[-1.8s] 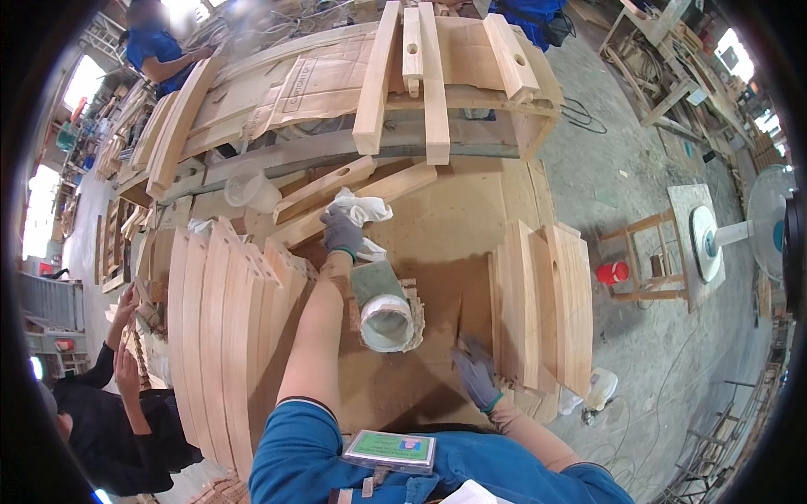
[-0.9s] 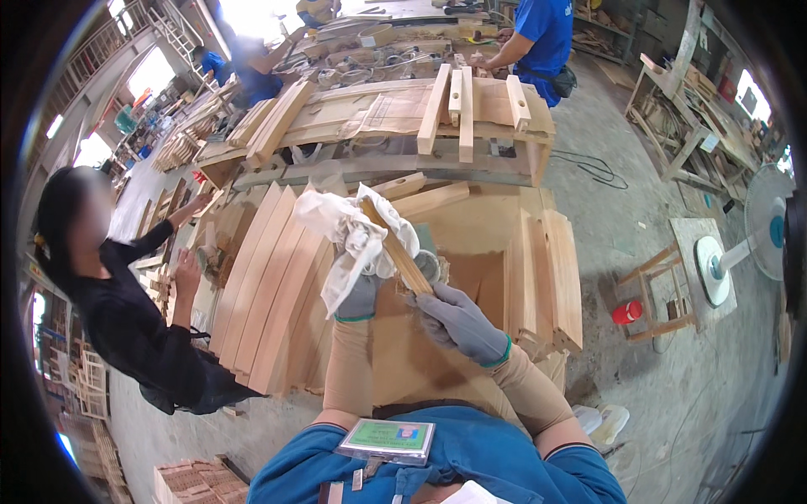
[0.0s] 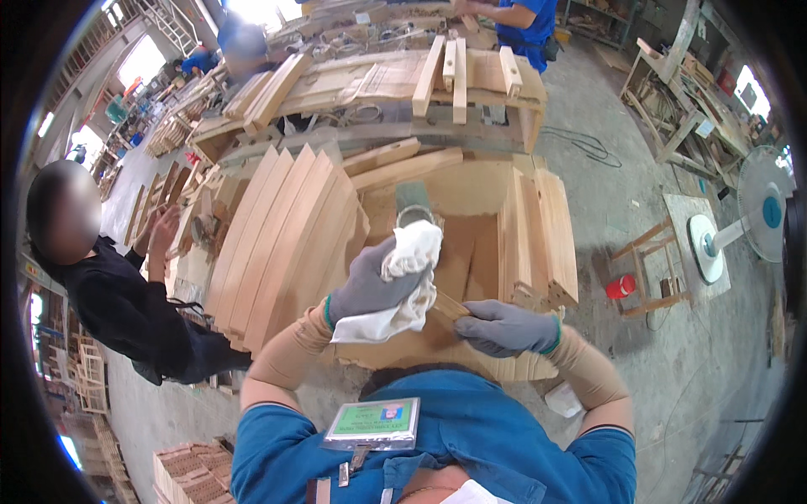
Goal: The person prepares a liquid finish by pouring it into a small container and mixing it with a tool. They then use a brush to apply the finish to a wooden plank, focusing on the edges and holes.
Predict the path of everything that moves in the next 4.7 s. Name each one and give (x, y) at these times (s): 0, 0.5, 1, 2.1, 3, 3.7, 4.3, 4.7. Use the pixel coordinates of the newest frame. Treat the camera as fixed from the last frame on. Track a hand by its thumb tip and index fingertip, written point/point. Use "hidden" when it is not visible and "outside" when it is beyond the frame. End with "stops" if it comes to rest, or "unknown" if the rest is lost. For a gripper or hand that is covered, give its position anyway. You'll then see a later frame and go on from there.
white cloth rag: (403, 275) (380, 243) (295, 178) (333, 146) (403, 181) (403, 181) hidden hidden
flat wooden stick: (448, 307) (429, 284) (398, 264) (460, 253) hidden (464, 257) hidden hidden
small crusted cup with green tab: (415, 219) (415, 219) (415, 219) (415, 219) (418, 225) (418, 291) (550, 409) (621, 420)
left hand: (421, 262)/(428, 239) (390, 223)/(394, 211) (306, 138)/(305, 131) (326, 119)/(337, 122) (405, 194)/(406, 189) (398, 282)/(407, 276) (546, 382)/(549, 388) (620, 397)/(618, 402)
right hand: (459, 329)/(466, 338) (440, 308)/(442, 319) (410, 304)/(408, 308) (472, 285)/(464, 283) (466, 253)/(472, 241) (507, 385)/(508, 381) (467, 495)/(465, 494) (547, 493)/(542, 491)

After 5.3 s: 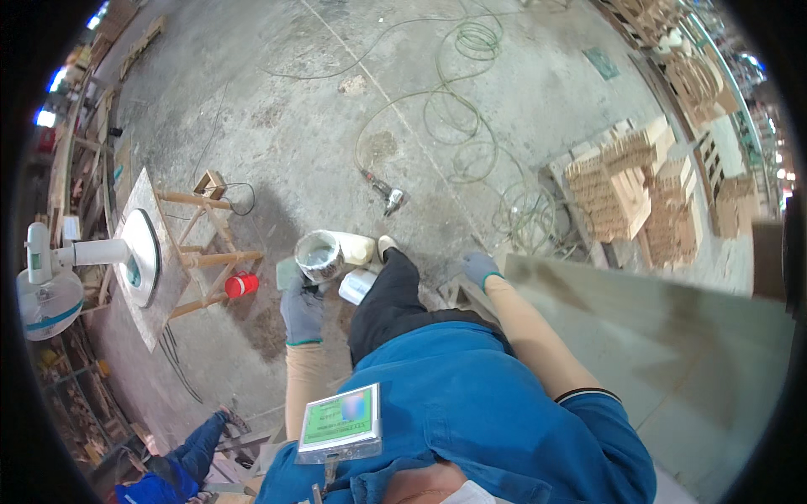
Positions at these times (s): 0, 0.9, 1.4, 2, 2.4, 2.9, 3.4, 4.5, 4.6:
small crusted cup with green tab: (318, 256) (321, 222) (443, 220) (446, 189) (422, 219) (428, 239) (455, 231) (440, 232) (440, 232)
yellowish plastic jug: (356, 248) (356, 248) (356, 248) (356, 248) (356, 248) (356, 248) (345, 253) (409, 242) (409, 241)
cream screw cap: hidden hidden (356, 258) (361, 240) (364, 229) (366, 219) (368, 210) stops
left hand: (297, 274)/(305, 261) (358, 238)/(350, 242) (464, 221)/(458, 223) (460, 183)/(460, 192) (438, 219)/(435, 221) (438, 250)/(436, 256) (469, 236)/(465, 239) (441, 235)/(442, 238) (442, 235)/(442, 238)
right hand: (461, 262)/(461, 262) (378, 88)/(384, 90) (345, 212)/(342, 210) (368, 254)/(355, 255) (362, 253)/(350, 258) (369, 217)/(357, 226) (322, 247)/(314, 252) (415, 241)/(419, 249) (415, 241)/(419, 248)

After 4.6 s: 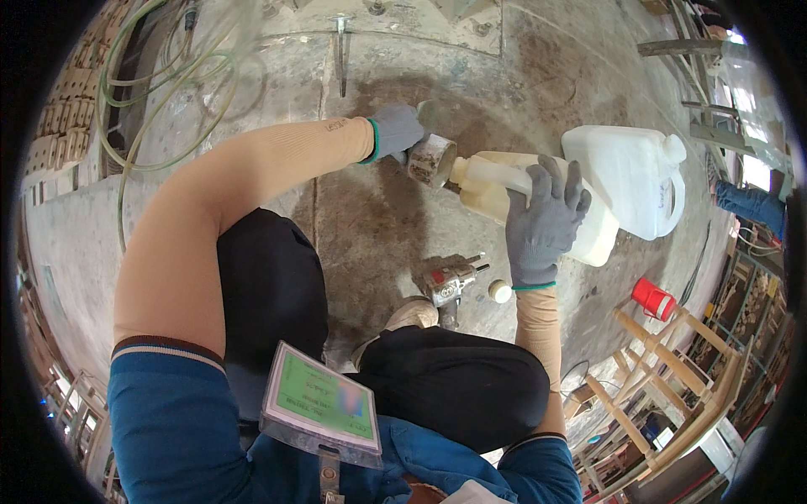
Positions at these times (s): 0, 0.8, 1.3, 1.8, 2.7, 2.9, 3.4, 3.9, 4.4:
left hand: (407, 147)/(409, 139) (400, 141)/(399, 139) (406, 138)/(410, 140) (409, 141)/(408, 139) (415, 143)/(415, 141) (418, 142)/(418, 139) (430, 138)/(418, 133) (416, 141)/(414, 141) (431, 140)/(419, 133)

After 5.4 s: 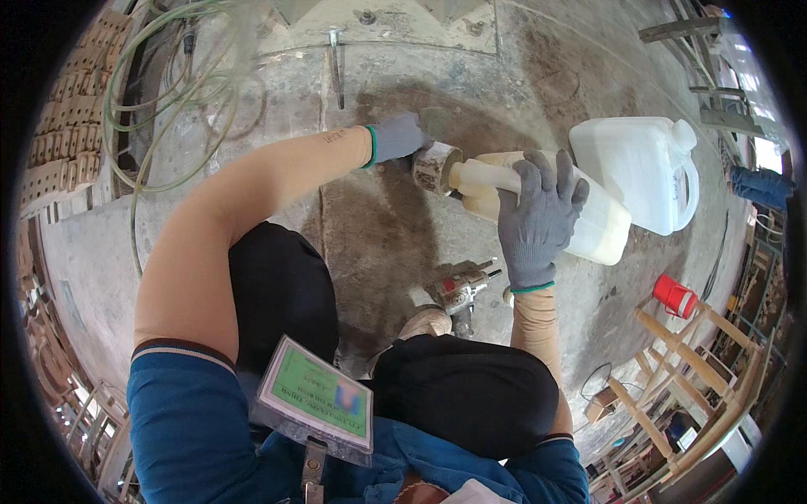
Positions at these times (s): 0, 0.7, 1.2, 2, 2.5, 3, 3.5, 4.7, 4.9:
left hand: (434, 152)/(424, 139) (430, 152)/(427, 142) (432, 155)/(419, 141) (415, 135)/(404, 130) (433, 144)/(412, 138) (423, 143)/(424, 144) (429, 142)/(422, 140) stops
right hand: (510, 192)/(522, 166) (509, 190)/(522, 166) (504, 188)/(515, 164) (492, 184)/(503, 160) (501, 188)/(515, 162) (504, 187)/(517, 163) stops

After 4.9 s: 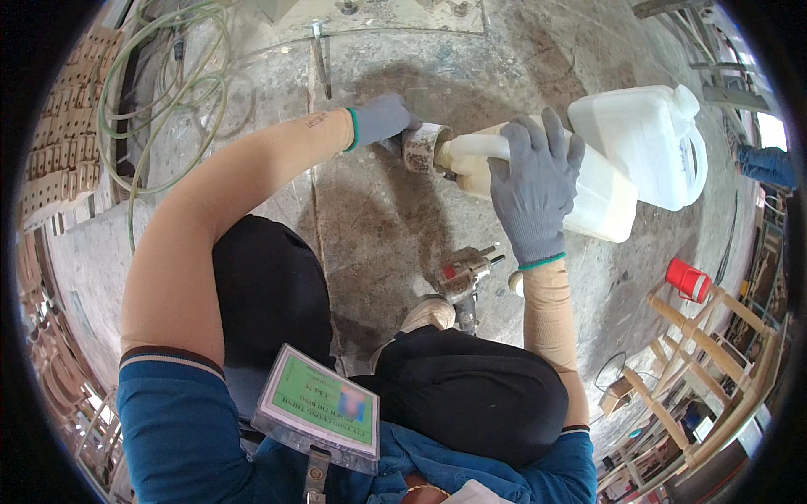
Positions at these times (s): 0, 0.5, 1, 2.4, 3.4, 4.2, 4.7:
small crusted cup with green tab: (426, 147) (425, 150) (431, 148) (417, 152) (419, 131) (398, 106) (394, 79)
yellowish plastic jug: (546, 176) (548, 180) (552, 176) (619, 232) stops
cream screw cap: (516, 282) (516, 282) (516, 282) (516, 282) (669, 228) (673, 235) (675, 240)
left hand: (422, 128)/(409, 124) (406, 144)/(411, 137) (414, 136)/(407, 129) (387, 125)/(405, 114) (381, 94)/(397, 101) (355, 75)/(377, 75) (345, 63)/(370, 55)
right hand: (501, 159)/(510, 132) (500, 150)/(511, 130) (509, 152)/(522, 134) (656, 288)/(670, 284) (654, 239)/(668, 213) (667, 81)/(670, 90) (597, 132)/(600, 135)

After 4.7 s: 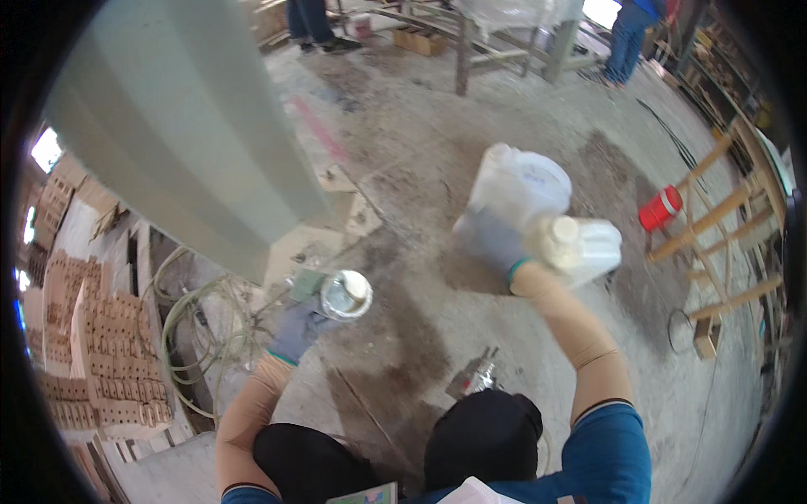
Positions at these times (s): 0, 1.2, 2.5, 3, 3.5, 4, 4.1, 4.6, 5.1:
small crusted cup with green tab: (345, 295) (364, 283) (352, 288) (348, 297) (344, 305) (343, 314) (343, 317) stops
white plastic jug: (520, 195) (457, 215) (447, 219) (415, 245) (404, 257) (400, 261) (400, 262) (394, 266) (393, 266)
left hand: (316, 300)/(326, 289) (333, 301)/(344, 292) (319, 305)/(328, 293) (321, 309)/(330, 299) (320, 313)/(328, 302) (320, 321)/(327, 312) (321, 323)/(328, 313) (331, 334)/(334, 317) (328, 329)/(331, 318)
right hand: (468, 231)/(475, 227) (462, 216)/(450, 208) (455, 204)/(436, 196) (406, 249)/(401, 246) (389, 267)/(385, 264) (376, 281)/(374, 278) (372, 284)/(371, 281) (362, 294)/(359, 290) (360, 295)/(357, 292)

